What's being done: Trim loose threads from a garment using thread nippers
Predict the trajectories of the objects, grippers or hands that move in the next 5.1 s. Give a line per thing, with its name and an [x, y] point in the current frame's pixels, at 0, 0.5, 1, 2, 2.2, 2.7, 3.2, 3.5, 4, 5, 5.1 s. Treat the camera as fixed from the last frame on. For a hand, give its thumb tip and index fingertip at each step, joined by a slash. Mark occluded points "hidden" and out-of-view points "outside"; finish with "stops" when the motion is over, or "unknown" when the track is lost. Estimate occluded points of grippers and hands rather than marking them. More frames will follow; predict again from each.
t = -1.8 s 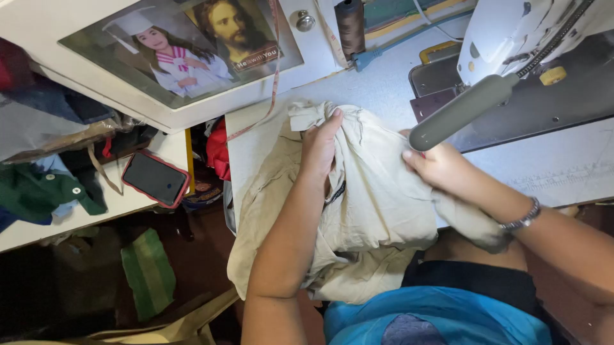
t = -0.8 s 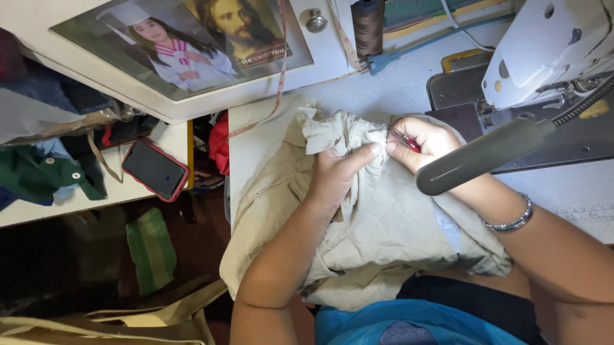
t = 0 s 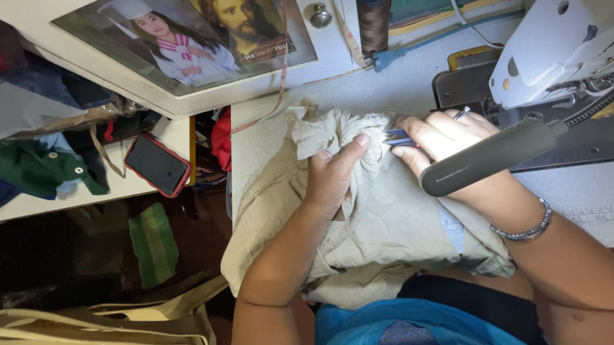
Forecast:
red-handled thread nippers: [401, 140] [398, 145] [395, 147] [394, 146] [394, 146] [392, 150] [400, 155] [402, 176] [407, 158] [404, 158] [405, 152]
left hand: [364, 137]/[363, 129] [363, 137]/[364, 129] [361, 135]/[360, 133] [366, 141]/[352, 117] [372, 150]/[358, 124] [384, 142]/[360, 117] [363, 153]/[350, 131] [356, 137]/[343, 115] [354, 130]/[360, 143] [363, 135]/[372, 150] [364, 134]/[370, 148]
right hand: [394, 150]/[401, 120] [393, 154]/[399, 123] [401, 153]/[399, 147] [400, 139]/[406, 159] [397, 137]/[403, 157] [389, 151]/[391, 168] [405, 147]/[392, 160] [384, 178]/[380, 177] [394, 144]/[389, 136] [391, 156]/[386, 153] [393, 152]/[388, 148]

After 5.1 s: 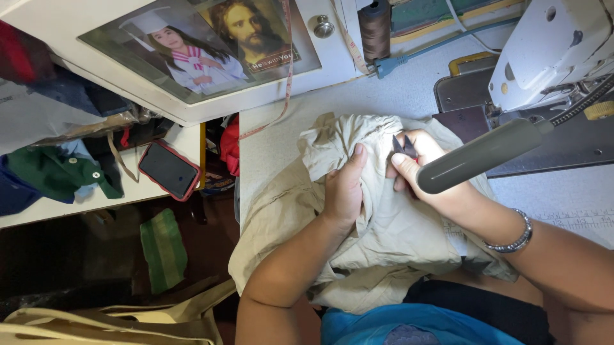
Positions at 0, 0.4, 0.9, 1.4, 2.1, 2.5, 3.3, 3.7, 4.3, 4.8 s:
red-handled thread nippers: [407, 155] [407, 157] [406, 92] [445, 110] [433, 143] [432, 146] [429, 152] [413, 157] stops
left hand: [365, 138]/[372, 152] [328, 123]/[340, 130] [313, 113]/[336, 123] [332, 133]/[366, 122] [380, 151]/[385, 150] [401, 173]/[405, 152] [355, 156]/[396, 148] [366, 158]/[398, 142] stops
right hand: [395, 155]/[391, 152] [396, 163]/[397, 137] [393, 100]/[392, 102] [418, 111]/[421, 106] [414, 143]/[416, 149] [420, 130]/[401, 123] [437, 150]/[425, 147] [407, 162]/[404, 178] [407, 155]/[402, 179] [410, 156]/[404, 164]

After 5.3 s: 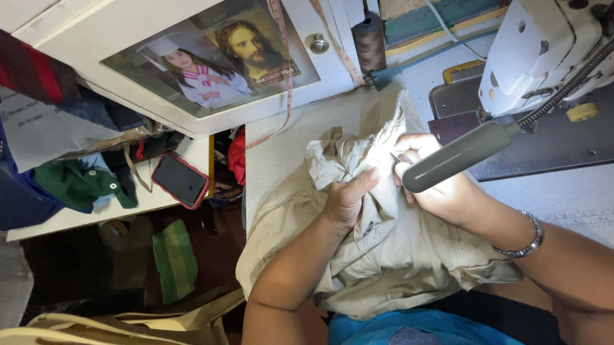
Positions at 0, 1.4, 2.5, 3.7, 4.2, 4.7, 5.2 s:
red-handled thread nippers: [403, 160] [396, 164] [395, 166] stops
left hand: [378, 172]/[379, 153] [379, 159]/[371, 135] [376, 155]/[361, 130] [377, 154]/[365, 131] stops
right hand: [400, 164]/[395, 156] [391, 167]/[386, 152] [388, 170]/[384, 150] [386, 172]/[384, 154] stops

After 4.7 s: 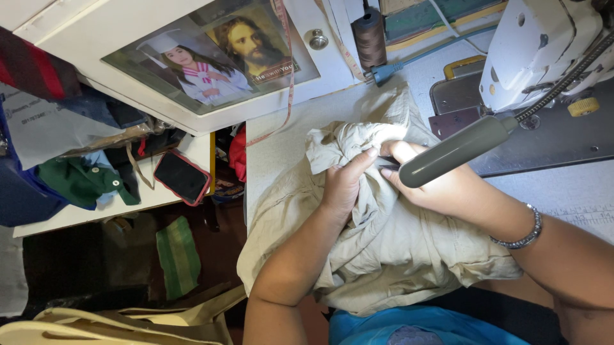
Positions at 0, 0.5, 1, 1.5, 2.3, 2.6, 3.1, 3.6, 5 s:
left hand: [379, 151]/[366, 127] [378, 152]/[367, 129] [380, 152]/[367, 127] [381, 154]/[371, 132] [377, 156]/[368, 134] [379, 152]/[370, 130] [379, 153]/[372, 132] stops
right hand: [383, 170]/[381, 150] [385, 170]/[383, 151] [384, 170]/[381, 152] [386, 171]/[383, 153] [387, 170]/[381, 153] [388, 171]/[382, 152] [387, 170]/[386, 158] [392, 166]/[393, 163] [394, 167]/[387, 160]

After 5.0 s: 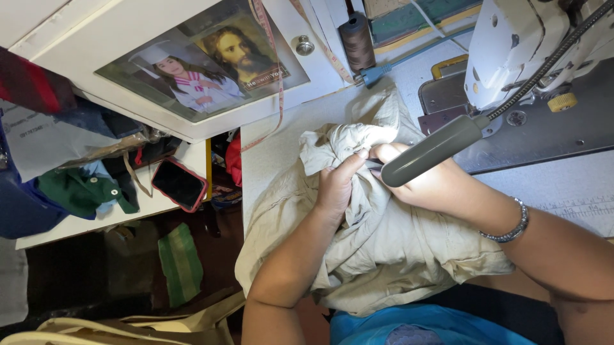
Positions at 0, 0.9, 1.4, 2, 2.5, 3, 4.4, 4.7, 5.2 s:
red-handled thread nippers: [376, 166] [387, 152] [399, 142] [397, 148] stops
left hand: [366, 152]/[362, 135] [360, 149]/[349, 128] [368, 154]/[360, 132] [370, 157]/[364, 135] [363, 161]/[357, 142] [362, 158]/[368, 148] [362, 153]/[372, 142] [363, 159]/[371, 147] [363, 151]/[373, 139]
right hand: [382, 167]/[375, 160] [382, 157]/[381, 146] [386, 144]/[389, 132] [385, 152]/[388, 143] [384, 148]/[391, 143] [385, 143]/[391, 149] stops

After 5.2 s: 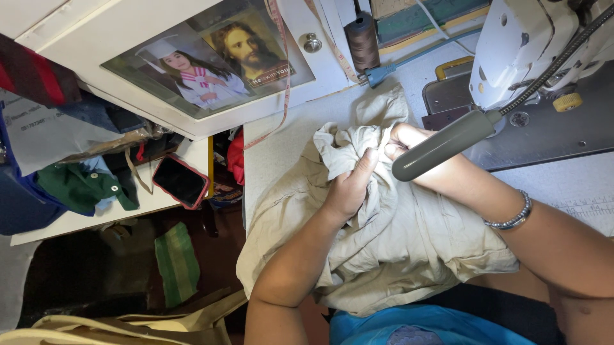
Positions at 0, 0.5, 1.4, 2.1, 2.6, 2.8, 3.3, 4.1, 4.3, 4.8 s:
left hand: [372, 147]/[380, 136] [372, 147]/[383, 137] [376, 150]/[383, 137] [376, 149]/[382, 135] [378, 151]/[384, 138] [377, 152]/[384, 139] [376, 150]/[384, 137] [382, 150]/[389, 141] stops

